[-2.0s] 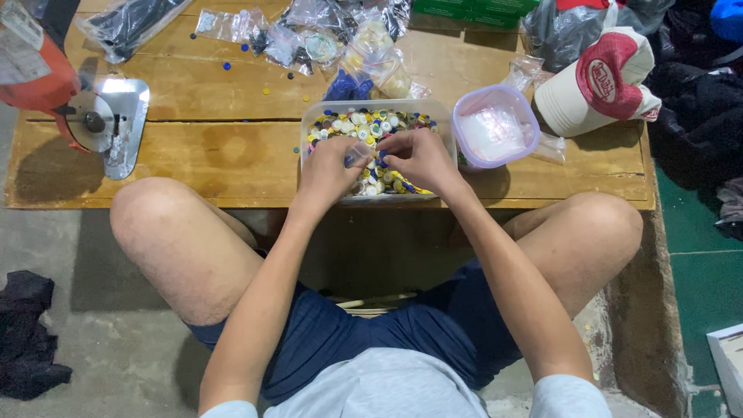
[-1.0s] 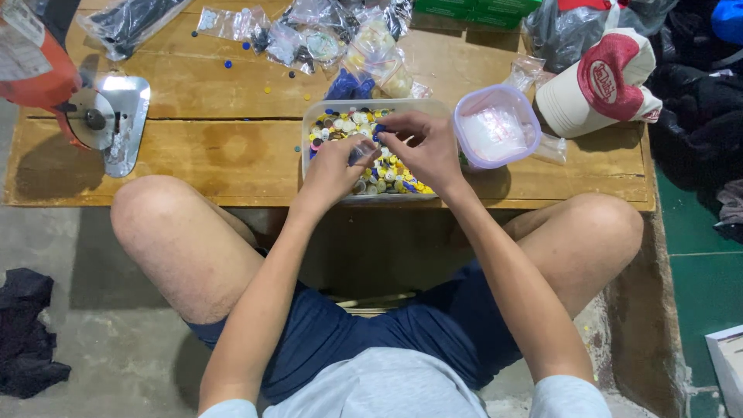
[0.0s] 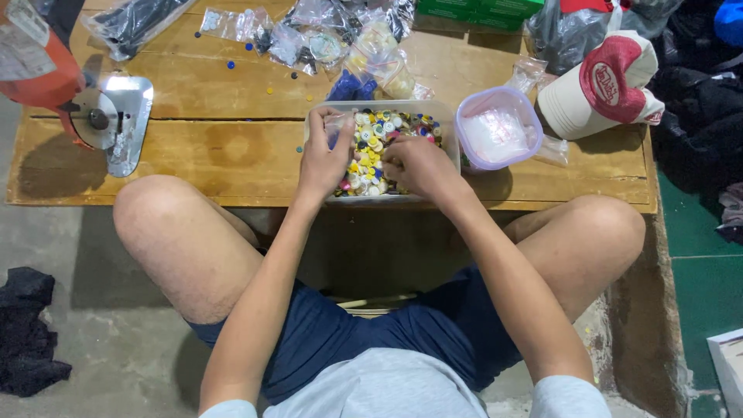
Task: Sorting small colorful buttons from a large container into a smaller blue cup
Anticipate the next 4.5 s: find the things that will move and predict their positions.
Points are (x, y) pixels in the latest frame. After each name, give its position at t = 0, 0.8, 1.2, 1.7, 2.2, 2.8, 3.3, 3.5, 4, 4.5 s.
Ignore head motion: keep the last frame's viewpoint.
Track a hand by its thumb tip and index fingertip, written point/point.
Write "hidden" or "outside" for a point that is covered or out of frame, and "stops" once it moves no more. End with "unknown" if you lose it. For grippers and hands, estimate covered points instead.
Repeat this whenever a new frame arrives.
small clear plastic bag of blue buttons: (336, 128) (349, 135) (355, 141) (357, 139) (360, 142) (360, 145) (362, 148) (361, 149) (352, 145) (352, 146)
left hand: (352, 120)/(343, 116) (363, 126)/(368, 108) (378, 137)/(371, 118) (380, 139)/(370, 120) (382, 143)/(374, 122) (380, 148)/(372, 126) (380, 153)/(373, 128) (378, 155)/(371, 131) stops
right hand: (388, 173)/(383, 166) (399, 157)/(394, 155) (394, 169)/(392, 161) (395, 161)/(389, 156) (387, 172)/(382, 167) (394, 168)/(387, 161) (388, 174)/(388, 167) (384, 166)/(383, 164) (383, 151)/(379, 129) (392, 147)/(391, 138)

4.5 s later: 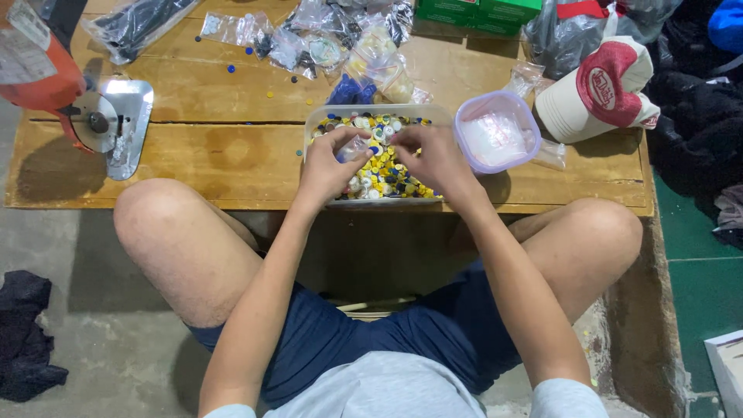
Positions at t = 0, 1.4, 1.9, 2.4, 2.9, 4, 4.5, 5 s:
small clear plastic bag of blue buttons: (352, 150) (356, 155) (356, 156) (356, 153) (363, 160) (354, 149) (330, 132) (340, 142)
left hand: (376, 158)/(377, 136) (375, 162)/(378, 142) (371, 160)/(375, 141) (375, 157)/(379, 133) (384, 171)/(384, 143) (381, 144)/(378, 138) (356, 122)/(328, 119) (362, 139)/(349, 130)
right hand: (391, 150)/(390, 141) (391, 180)/(388, 174) (389, 155)/(382, 142) (379, 155)/(376, 141) (378, 152)/(373, 137) (392, 134)/(390, 124) (417, 168)/(412, 164) (390, 162)/(374, 154)

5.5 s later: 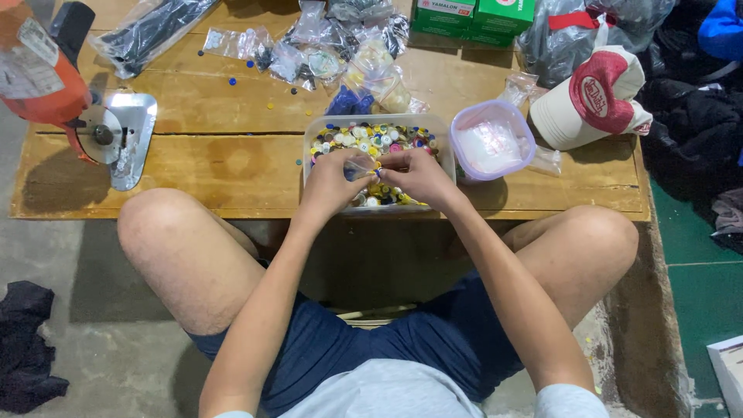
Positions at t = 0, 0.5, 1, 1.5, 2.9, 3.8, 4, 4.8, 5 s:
blue button: (378, 173) (382, 171) (382, 170) (381, 170) (378, 167) (377, 153) (371, 158) hidden hidden
left hand: (374, 179)/(371, 161) (370, 172)/(371, 160) (370, 164)/(371, 155) (370, 169)/(374, 163) (374, 168)/(374, 158) (375, 173)/(376, 159) (376, 175)/(374, 157) (368, 163)/(363, 158) (365, 176)/(365, 163)
right hand: (380, 174)/(372, 159) (382, 166)/(381, 154) (386, 165)/(381, 152) (382, 166)/(381, 150) (380, 165)/(378, 150) (381, 157)/(380, 140) (377, 159)/(376, 143) (397, 182)/(397, 172) (397, 173)/(397, 168)

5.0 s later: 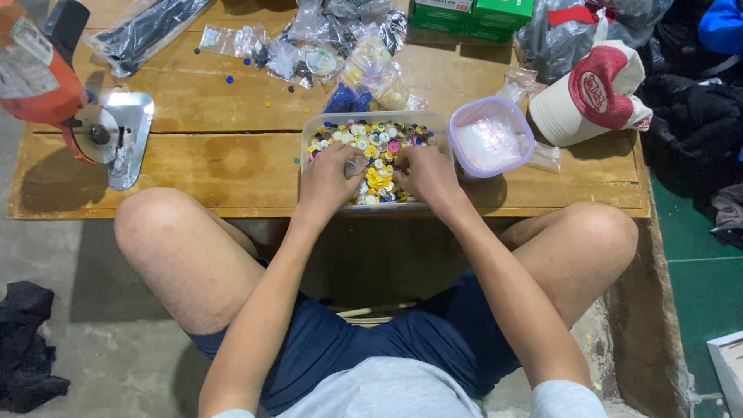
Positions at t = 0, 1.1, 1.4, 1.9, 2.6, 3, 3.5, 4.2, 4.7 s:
left hand: (364, 173)/(364, 160) (355, 170)/(358, 159) (372, 163)/(366, 155) (373, 169)/(373, 153) (375, 167)/(369, 159) (367, 187)/(368, 175) (364, 178)/(370, 168) (360, 156)/(359, 146) (373, 181)/(374, 176)
right hand: (396, 171)/(396, 165) (377, 163)/(371, 159) (384, 149)/(378, 141) (377, 157)/(366, 151) (392, 193)/(393, 186) (390, 178)/(387, 175) (387, 170)/(384, 164) (382, 174)/(377, 165) (391, 172)/(388, 168)

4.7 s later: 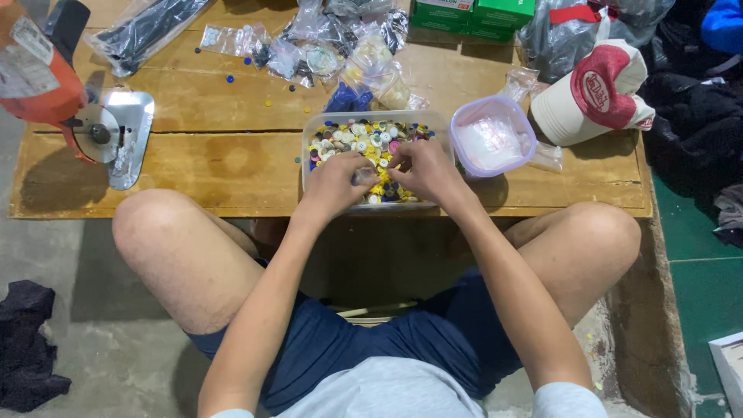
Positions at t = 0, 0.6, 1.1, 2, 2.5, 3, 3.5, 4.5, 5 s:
small clear plastic bag of blue buttons: (363, 176) (345, 166) (349, 167) (346, 159) (353, 163) (352, 166) (348, 163) (355, 166) (356, 165)
left hand: (373, 181)/(374, 175) (358, 141)/(365, 141) (336, 128)/(362, 143) (368, 153)/(364, 148) (373, 166)/(370, 155) (371, 166)/(374, 160) (370, 163)/(369, 152) (370, 168)/(372, 159) (371, 168)/(371, 160)
right hand: (391, 172)/(388, 167) (400, 179)/(395, 176) (394, 187)/(392, 183) (400, 180)/(397, 177) (389, 183)/(386, 179) (378, 172)/(372, 165) (408, 182)/(406, 180) (388, 176)/(388, 173) (389, 174)/(385, 168)

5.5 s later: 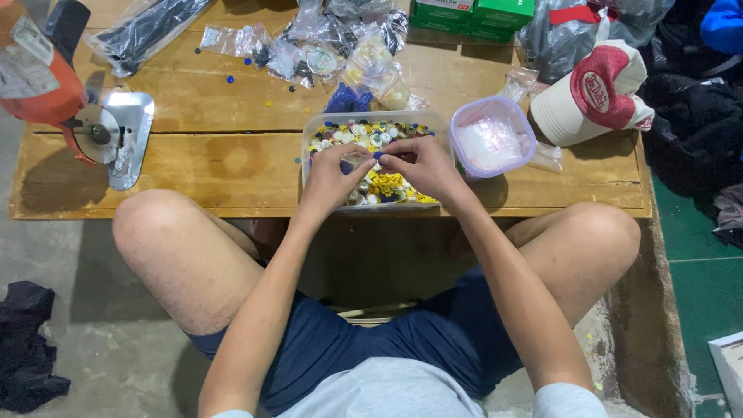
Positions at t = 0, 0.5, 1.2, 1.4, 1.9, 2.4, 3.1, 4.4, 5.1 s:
small clear plastic bag of blue buttons: (352, 164) (361, 167) (356, 163) (362, 166) (367, 162) (369, 145) (362, 178) stops
left hand: (373, 162)/(373, 154) (374, 174)/(378, 165) (372, 166)/(374, 158) (388, 185)/(383, 148) (380, 181)/(382, 161) (379, 159)/(370, 154) (376, 188)/(377, 175) (367, 194)/(371, 183) (362, 191)/(370, 179)
right hand: (382, 161)/(376, 154) (373, 155)/(366, 140) (372, 162)/(360, 151) (371, 159)/(371, 156) (381, 153)/(384, 153) (402, 120)/(396, 122) (396, 174)/(402, 187) (388, 194)/(388, 189) (392, 179)/(389, 174)

